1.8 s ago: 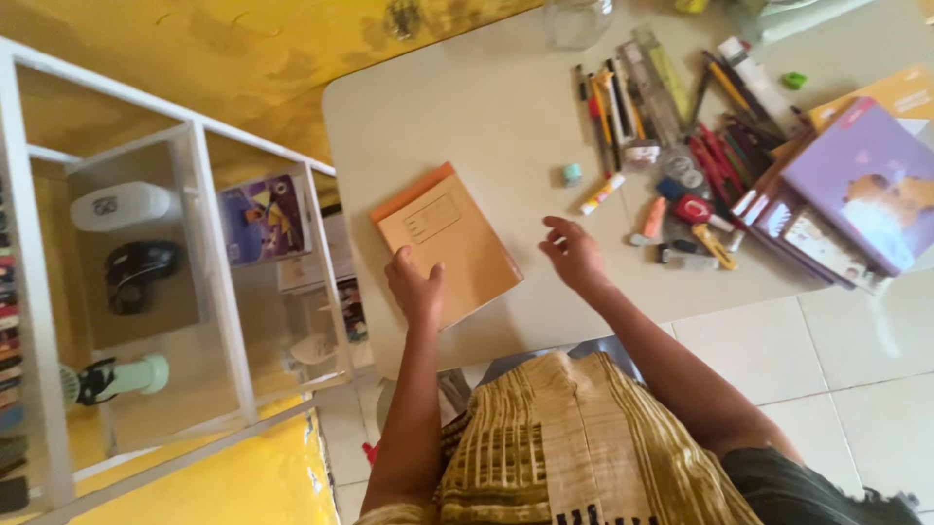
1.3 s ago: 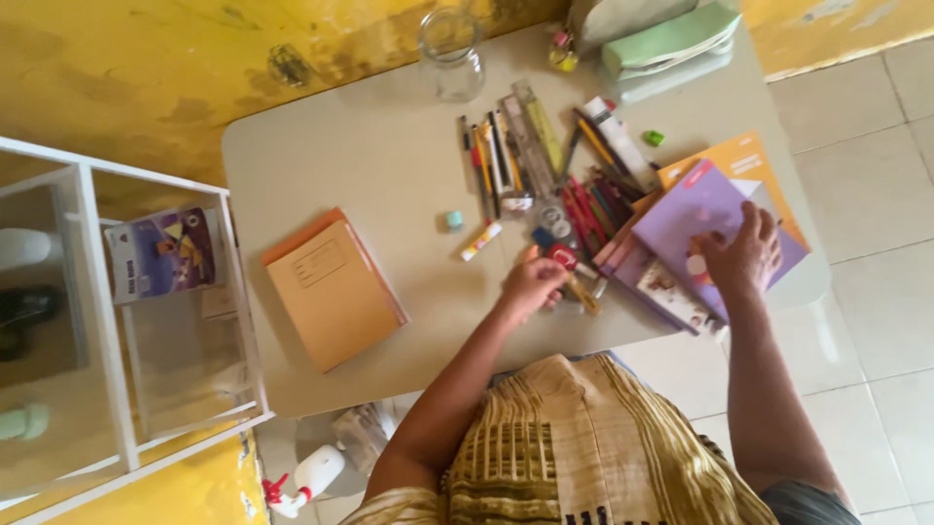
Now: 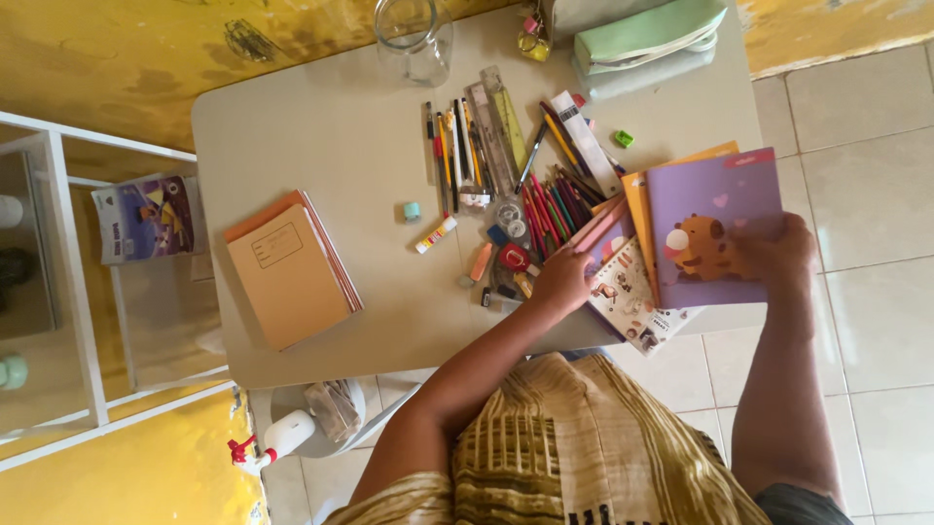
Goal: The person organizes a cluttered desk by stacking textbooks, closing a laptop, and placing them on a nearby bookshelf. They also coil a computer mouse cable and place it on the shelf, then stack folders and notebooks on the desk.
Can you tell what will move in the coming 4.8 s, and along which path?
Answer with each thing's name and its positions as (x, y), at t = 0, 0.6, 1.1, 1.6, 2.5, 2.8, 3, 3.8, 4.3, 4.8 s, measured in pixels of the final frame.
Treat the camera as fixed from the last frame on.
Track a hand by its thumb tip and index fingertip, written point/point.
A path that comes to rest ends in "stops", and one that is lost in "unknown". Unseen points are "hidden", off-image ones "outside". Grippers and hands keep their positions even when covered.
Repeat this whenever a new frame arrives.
purple capybara notebook with yellow notebook: (711, 227) (568, 261) (449, 292) (448, 289) (433, 292) (433, 292) (433, 292) (433, 292) (433, 292) hidden
notebook stack with white sticker-patterned spiral notebook: (639, 292) (639, 292) (639, 292) (639, 292) (685, 252) (728, 249) (709, 236) (697, 223) (522, 255) (494, 276)
left hand: (594, 278)/(590, 264) (518, 269)/(502, 242) (424, 301)/(411, 290) (443, 289)/(427, 274) (629, 257)/(615, 235) (666, 276)/(652, 250) (658, 275)/(636, 262) (624, 271)/(611, 218) (461, 307)/(447, 281) (435, 302)/(427, 301)
right hand: (733, 228)/(770, 221) (611, 264)/(613, 246) (496, 307)/(503, 262) (561, 267)/(568, 241) (682, 278)/(717, 277) (744, 264)/(774, 253) (735, 242)/(785, 219) (719, 237)/(750, 224) (554, 269)/(575, 221) (531, 281)/(553, 239)

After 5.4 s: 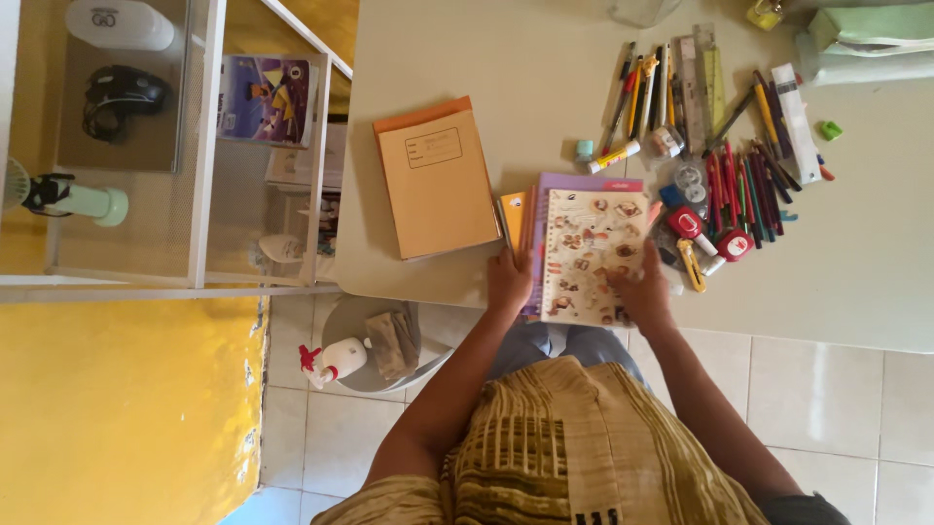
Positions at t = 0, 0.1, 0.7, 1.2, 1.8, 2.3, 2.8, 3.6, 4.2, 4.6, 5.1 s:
notebook stack with white sticker-patterned spiral notebook: (588, 254) (580, 254) (586, 261) (595, 261) (584, 264) (586, 261) (595, 281) (467, 200) (405, 156) stops
left hand: (532, 250)/(513, 252) (539, 246)/(516, 255) (558, 281)/(543, 241) (554, 286)/(530, 275) (566, 293)/(517, 225) (561, 284)/(509, 227) (546, 284)/(525, 242) (437, 239)/(428, 221) (383, 183)/(384, 183) (387, 185)/(386, 186) (390, 188)/(385, 191)
right hand: (611, 275)/(650, 238) (599, 274)/(638, 237) (607, 285)/(625, 248) (609, 286)/(616, 257) (601, 289)/(633, 230) (602, 282)/(645, 217) (604, 285)/(618, 246) (508, 227)/(505, 195) (447, 173)/(448, 163) (448, 177)/(451, 167) (446, 180)/(454, 163)

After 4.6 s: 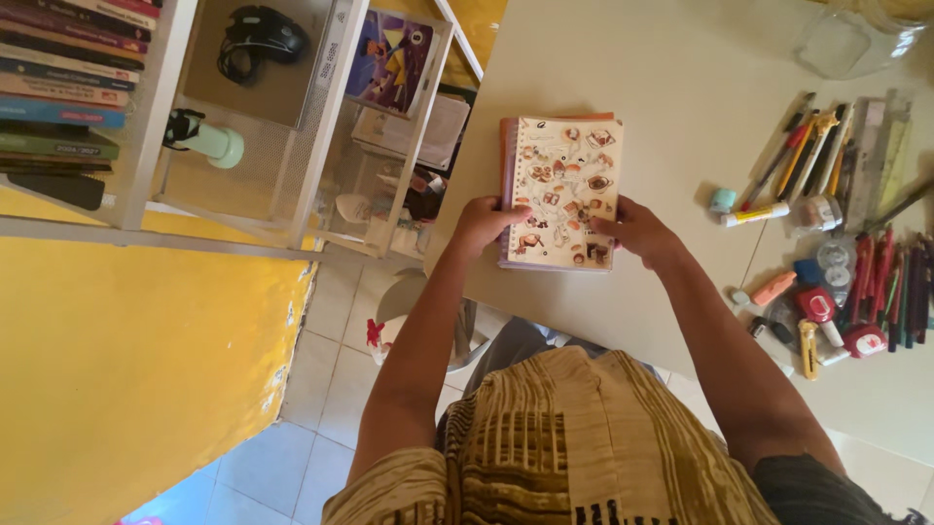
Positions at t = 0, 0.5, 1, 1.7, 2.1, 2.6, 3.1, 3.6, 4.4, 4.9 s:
stack of tan and orange notebooks: (555, 184) (555, 184) (555, 184) (565, 188) (565, 188) (562, 194) (581, 120) (583, 180) (587, 175) (586, 167)
notebook stack with white sticker-patterned spiral notebook: (563, 194) (566, 197) (566, 197) (576, 197) (575, 197) (570, 204) (581, 203) (584, 234) stops
left hand: (528, 214)/(521, 212) (531, 220)/(520, 217) (535, 219)/(512, 206) (553, 210)/(540, 209) (543, 203)/(543, 208) (535, 215)/(534, 213) (538, 245)/(510, 168) (532, 239)/(507, 193) (555, 258)/(517, 182) (557, 259)/(505, 170)
right hand: (592, 222)/(592, 210) (593, 227)/(601, 209) (595, 226)/(610, 203) (602, 213)/(605, 218) (606, 204)/(601, 222) (603, 224)/(601, 218) (609, 241)/(623, 179) (621, 242)/(628, 199) (612, 247)/(608, 215) (610, 244)/(605, 216)

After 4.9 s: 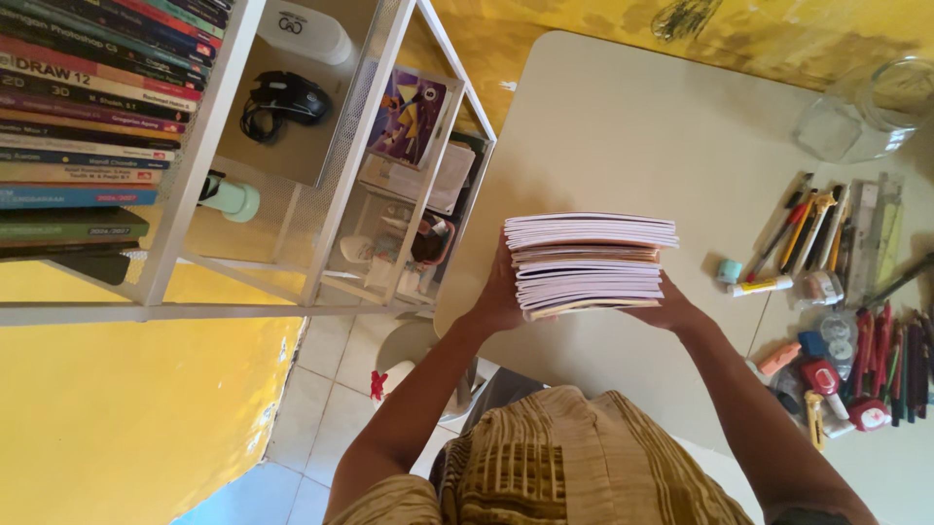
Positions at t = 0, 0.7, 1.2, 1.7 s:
stack of tan and orange notebooks: (590, 236) (602, 228) (552, 170) (419, 222)
notebook stack with white sticker-patterned spiral notebook: (588, 287) (599, 274) (569, 248) (431, 230)
left hand: (558, 317)/(510, 229) (552, 282)/(525, 227) (536, 283)/(482, 218) (414, 261)/(417, 258)
right hand: (609, 301)/(604, 273) (613, 285)/(612, 264) (598, 279)/(595, 228) (455, 224)/(450, 210)

